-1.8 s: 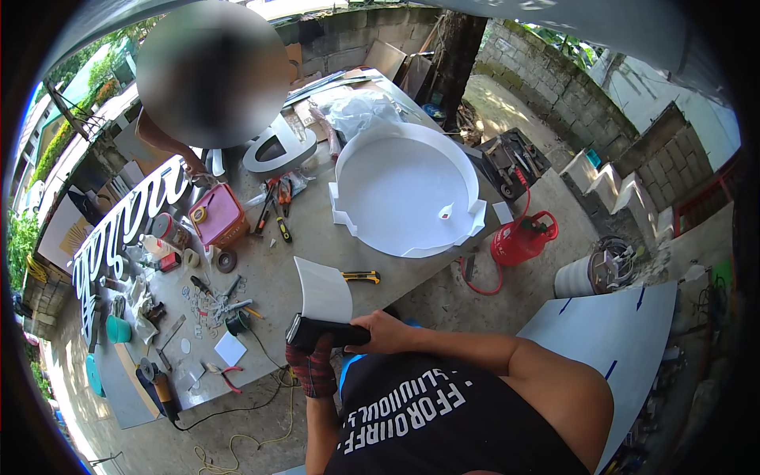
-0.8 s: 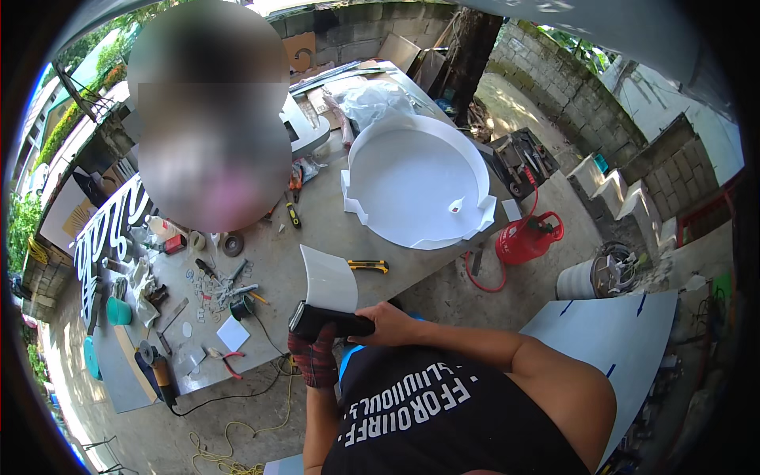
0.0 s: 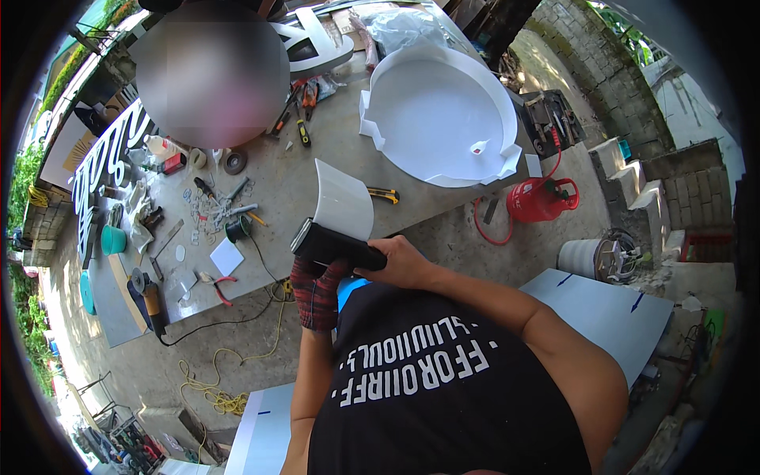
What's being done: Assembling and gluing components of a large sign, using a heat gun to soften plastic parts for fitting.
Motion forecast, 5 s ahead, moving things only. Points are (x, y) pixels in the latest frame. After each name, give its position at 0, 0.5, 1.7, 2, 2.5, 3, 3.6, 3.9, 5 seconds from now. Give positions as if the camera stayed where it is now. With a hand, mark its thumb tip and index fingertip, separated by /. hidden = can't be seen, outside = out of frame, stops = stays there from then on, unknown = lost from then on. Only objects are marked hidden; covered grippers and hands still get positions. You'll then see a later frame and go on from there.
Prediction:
left hand: (344, 261)/(327, 236) (344, 268)/(327, 245) (338, 270)/(331, 250) (304, 269)/(319, 247) (290, 265)/(303, 246) (289, 261)/(305, 243) (296, 261)/(302, 241) (320, 264)/(307, 236) (327, 265)/(315, 242)

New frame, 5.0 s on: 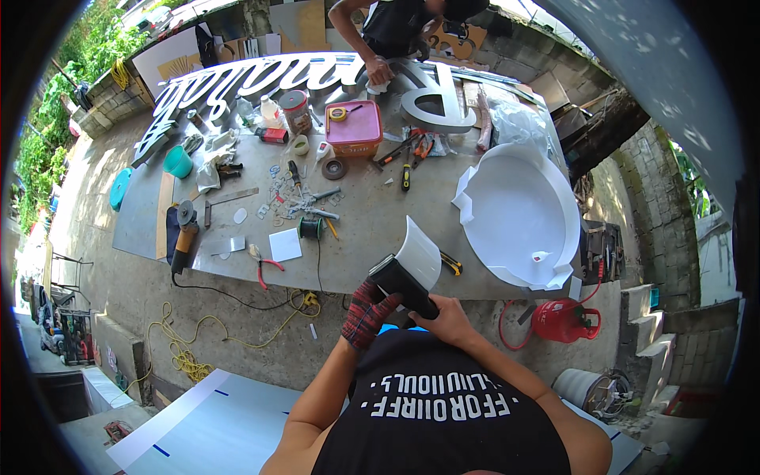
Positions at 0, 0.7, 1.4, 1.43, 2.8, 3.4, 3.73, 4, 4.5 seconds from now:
black flat iron (hair straightener): (406, 290) (406, 292) (406, 295) (406, 295) (414, 297) (416, 298) (418, 293) (424, 279) (428, 281)
left hand: (400, 299)/(396, 275) (401, 301)/(396, 278) (400, 304)/(396, 282) (400, 304)/(396, 282) (404, 307)/(398, 279) (406, 311)/(400, 279) (403, 304)/(400, 284) (405, 295)/(404, 291) (407, 295)/(406, 292)
right hand: (411, 315)/(420, 308) (411, 318)/(419, 311) (411, 321)/(420, 314) (411, 321)/(420, 314) (415, 323)/(423, 316) (415, 321)/(426, 312) (416, 320)/(426, 317) (421, 313)/(430, 315) (424, 315)/(433, 318)

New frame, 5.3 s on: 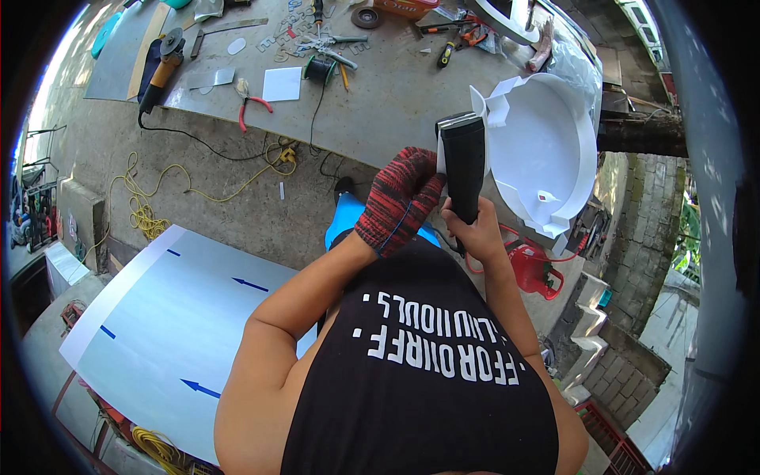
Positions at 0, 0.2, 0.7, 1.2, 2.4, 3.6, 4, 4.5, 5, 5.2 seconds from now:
curved white plastic strip: (480, 133) (479, 118) (473, 119) (458, 142) (459, 131) (414, 166) (409, 168) stops
left hand: (436, 181)/(440, 168) (436, 186)/(441, 173) (442, 187)/(442, 174) (438, 182)/(439, 171) (431, 177)/(430, 163) (383, 180)/(380, 164) (378, 180)/(375, 165) unknown
right hand: (442, 215)/(445, 210) (444, 215)/(445, 209) (447, 216)/(445, 206) (446, 220)/(443, 209) (439, 209)/(444, 203) (450, 212)/(465, 203) stops

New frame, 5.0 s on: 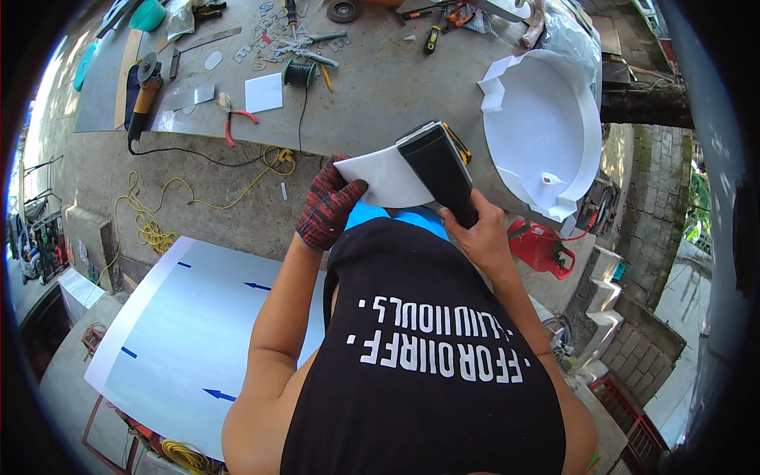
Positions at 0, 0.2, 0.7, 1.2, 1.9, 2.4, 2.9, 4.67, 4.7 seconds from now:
black flat iron (hair straightener): (443, 180) (444, 179) (442, 184) (423, 201) (426, 199) (460, 181) (472, 182) (477, 185) (477, 185)
curved white plastic strip: (392, 176) (393, 175) (394, 175) (410, 183) (415, 177) (404, 178) (413, 179) (417, 165) (418, 165)
left hand: (362, 185)/(359, 171) (363, 184)/(360, 169) (395, 190)/(356, 118) (403, 212)/(397, 165) (405, 206)/(398, 162) (375, 192)/(371, 166) (369, 187)/(371, 168) (369, 192)/(372, 182) (369, 192)/(371, 181)
right hand: (443, 212)/(463, 202) (444, 211)/(463, 202) (445, 214)/(463, 204) (433, 225)/(455, 203) (433, 230)/(450, 209) (460, 213)/(457, 210) (480, 205)/(460, 208) stops

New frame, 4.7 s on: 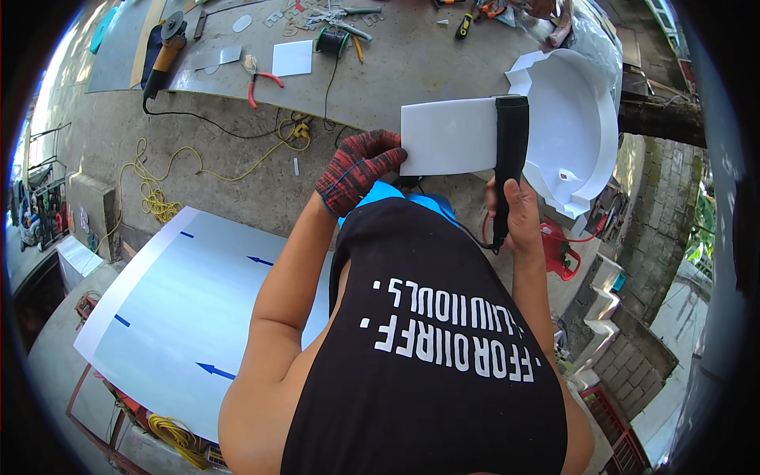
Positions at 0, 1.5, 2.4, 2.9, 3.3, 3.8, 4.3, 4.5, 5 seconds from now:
black flat iron (hair straightener): (508, 164) (484, 164) (493, 159) (479, 152) (471, 144) (456, 133) (449, 109) (431, 91) (430, 102)
curved white plastic strip: (452, 137) (440, 155) (447, 151) (432, 155) (424, 149) (408, 138) (345, 96) (353, 86) (416, 91)
left hand: (401, 158)/(403, 149) (405, 150)/(416, 125) (417, 145)/(421, 128) (409, 148)/(410, 140) (398, 138)/(398, 132) (382, 128)/(381, 121) (309, 106)/(315, 97) (328, 113)/(331, 89) (413, 123)/(412, 97)
right hand: (513, 181)/(492, 184) (482, 198)/(486, 197) (491, 191)/(494, 195) (474, 190)/(475, 180) (468, 184)/(463, 174) (457, 166)/(455, 167) (442, 132)/(449, 123) (419, 114)/(444, 95) (467, 117)/(460, 107)

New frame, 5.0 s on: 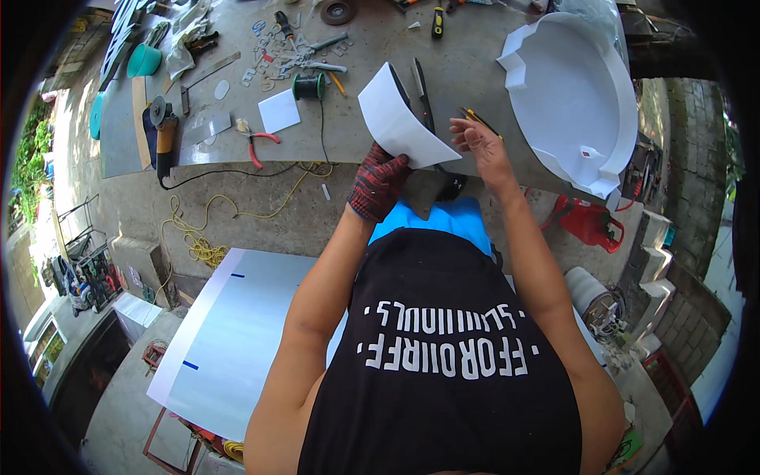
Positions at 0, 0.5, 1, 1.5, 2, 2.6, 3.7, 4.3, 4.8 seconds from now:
curved white plastic strip: (400, 122) (535, 137) (535, 138) (534, 136) (543, 153) (542, 153) (544, 156) (546, 158) (547, 162)
left hand: (405, 158)/(400, 127) (529, 154)/(525, 132) (538, 101)/(499, 85) (526, 111)/(510, 92) (536, 137)/(530, 140) (527, 132)/(521, 133) (531, 139)/(528, 139) stops
right hand: (461, 133)/(454, 122) (565, 173)/(566, 167) (552, 153)/(554, 150) (544, 152)/(546, 150) (543, 155)/(546, 152) (542, 156)/(544, 155) (545, 158)/(546, 157) stops

